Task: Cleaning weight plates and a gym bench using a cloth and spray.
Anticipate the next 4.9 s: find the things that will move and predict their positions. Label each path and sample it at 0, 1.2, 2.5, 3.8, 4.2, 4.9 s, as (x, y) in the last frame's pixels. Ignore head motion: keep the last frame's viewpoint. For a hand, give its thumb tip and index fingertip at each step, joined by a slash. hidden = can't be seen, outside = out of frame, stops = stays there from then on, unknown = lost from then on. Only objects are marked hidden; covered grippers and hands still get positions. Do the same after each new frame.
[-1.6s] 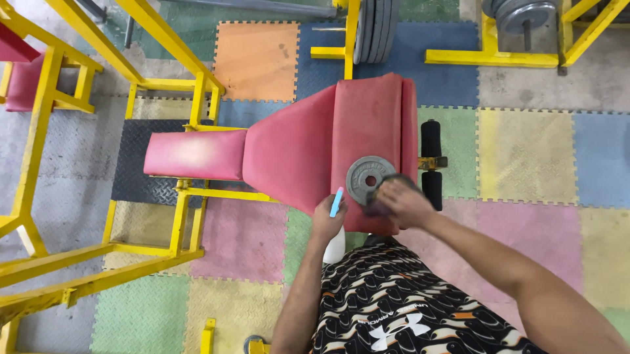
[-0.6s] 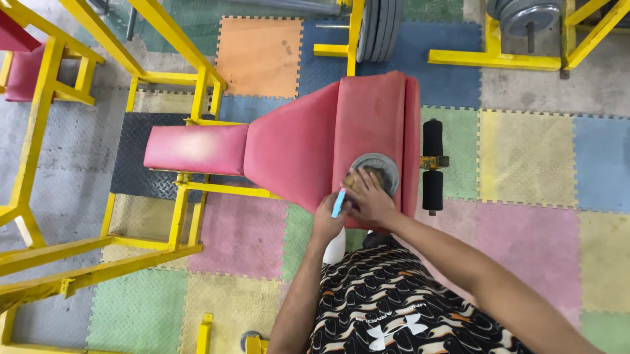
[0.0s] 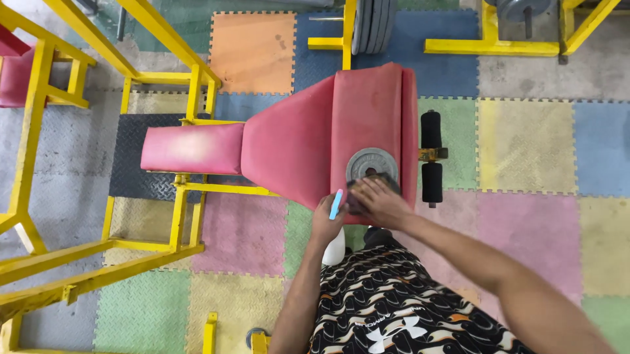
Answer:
white spray bottle with blue nozzle: (334, 238) (332, 230) (340, 220) (445, 150) stops
purple and yellow cloth: (370, 192) (361, 174) (385, 186) (432, 132) (433, 131) (396, 111)
left hand: (346, 205)/(337, 193) (344, 198)/(339, 187) (354, 189)/(349, 177) (449, 154)/(434, 132) (444, 149)/(431, 131) (415, 153)/(403, 139)
right hand: (360, 208)/(353, 186) (346, 196)/(340, 176) (381, 199)/(390, 174) (445, 133)/(455, 112) (441, 124)/(448, 115) (412, 121)/(415, 87)

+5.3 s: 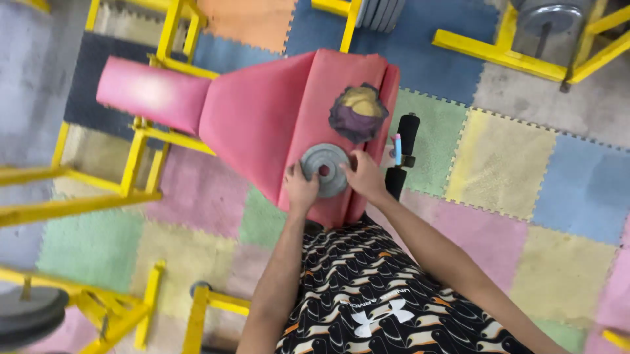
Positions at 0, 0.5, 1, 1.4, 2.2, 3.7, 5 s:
small gray weight plate: (325, 170) (326, 175) (366, 192) (461, 206) (535, 159) outside outside
left hand: (315, 173)/(296, 159) (307, 175)/(304, 166) (359, 181)/(346, 175) (485, 201)/(462, 189) (576, 136)/(549, 133) outside outside
right hand: (341, 164)/(352, 154) (336, 180)/(350, 162) (386, 210)/(398, 188) (507, 233)/(522, 211) (601, 171)/(613, 147) outside outside

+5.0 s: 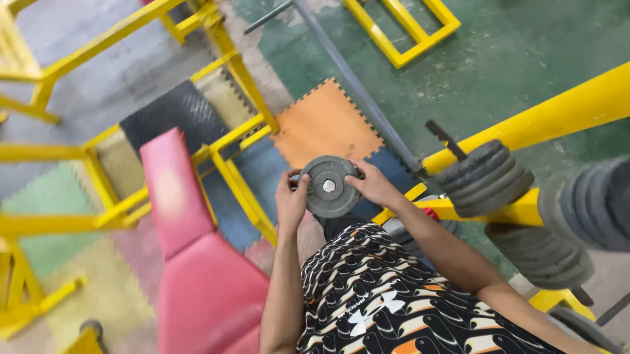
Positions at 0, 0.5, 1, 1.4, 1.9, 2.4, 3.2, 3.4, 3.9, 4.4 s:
small gray weight plate: (329, 186) (342, 89) (388, 53) (420, 33) (452, 63) (456, 100) (458, 114) (464, 119) (474, 144) (474, 143)
left hand: (306, 176)/(301, 172) (326, 63)/(321, 63) (388, 18)/(386, 19) outside (468, 46)/(485, 44) (470, 87)/(496, 87) (463, 102)/(483, 103) (469, 106)/(492, 111) (486, 124)/(527, 122) (512, 108)/(551, 106)
right hand: (347, 179)/(344, 163) (360, 86)/(366, 74) (401, 54)/(413, 51) (432, 37)/(445, 43) (452, 63)/(475, 80) (450, 98)/(479, 112) (447, 112)/(477, 113) (453, 112)/(484, 116) (451, 146)/(480, 175) (458, 146)/(479, 173)

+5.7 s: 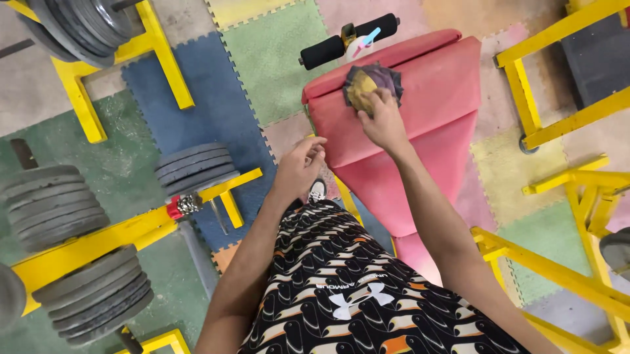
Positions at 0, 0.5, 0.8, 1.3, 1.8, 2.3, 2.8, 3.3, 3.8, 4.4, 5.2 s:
purple and yellow cloth: (372, 88) (361, 77) (283, 49) outside outside outside outside outside outside outside outside
left hand: (322, 154)/(323, 141) (307, 95)/(308, 83) (243, 39)/(246, 27) outside outside outside outside outside outside outside outside
right hand: (361, 113)/(364, 94) (343, 89)/(349, 65) (282, 58)/(285, 33) outside outside outside outside outside outside outside outside

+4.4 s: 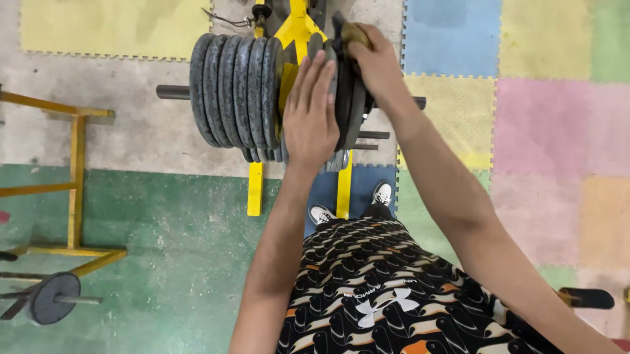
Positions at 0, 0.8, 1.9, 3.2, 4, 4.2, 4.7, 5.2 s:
purple and yellow cloth: (351, 37) (347, 60) (323, 44) (413, 104) (397, 104) (396, 102) (421, 105) (365, 151)
left hand: (328, 92)/(329, 60) (295, 98)/(301, 67) (294, 99)/(302, 69) (380, 131)/(370, 101) (389, 113)/(376, 96) (388, 114)/(378, 96) (378, 126)/(376, 102) (361, 157)/(341, 136)
right hand: (353, 47)/(352, 27) (331, 90)/(333, 55) (324, 51)/(320, 21) (392, 96)/(390, 100) (394, 109)/(386, 81) (398, 110)/(393, 83) (419, 131)/(406, 125) (356, 165)/(365, 132)

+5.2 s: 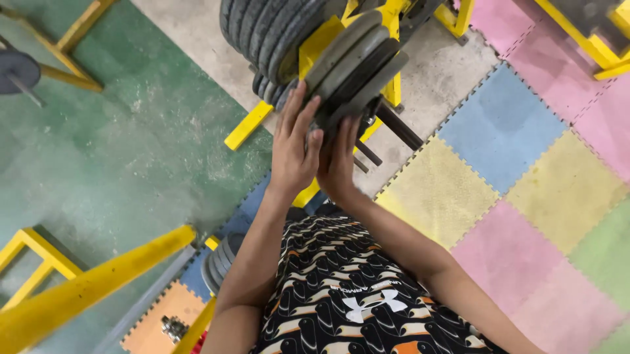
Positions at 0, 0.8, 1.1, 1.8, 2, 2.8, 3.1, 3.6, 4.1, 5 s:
purple and yellow cloth: (335, 138) (396, 53) (391, 94) (333, 172) (317, 157) (299, 136) (310, 119) (297, 133) (316, 129) (314, 142)
left hand: (318, 127)/(317, 98) (346, 136)/(329, 83) (349, 123)/(336, 89) (292, 151)/(282, 128) (278, 167)/(276, 154) (279, 210)/(279, 203) (275, 206)/(274, 199) (287, 203)/(286, 196) (295, 189)/(294, 180) (298, 195)/(297, 187)
right hand: (319, 144)/(346, 121) (396, 25)/(389, 35) (394, 59)/(374, 67) (343, 178)/(330, 170) (321, 173)/(307, 164) (308, 149)/(296, 144) (306, 138)/(299, 119) (313, 153)/(294, 143) (313, 142)/(315, 121) (317, 156)/(312, 147)

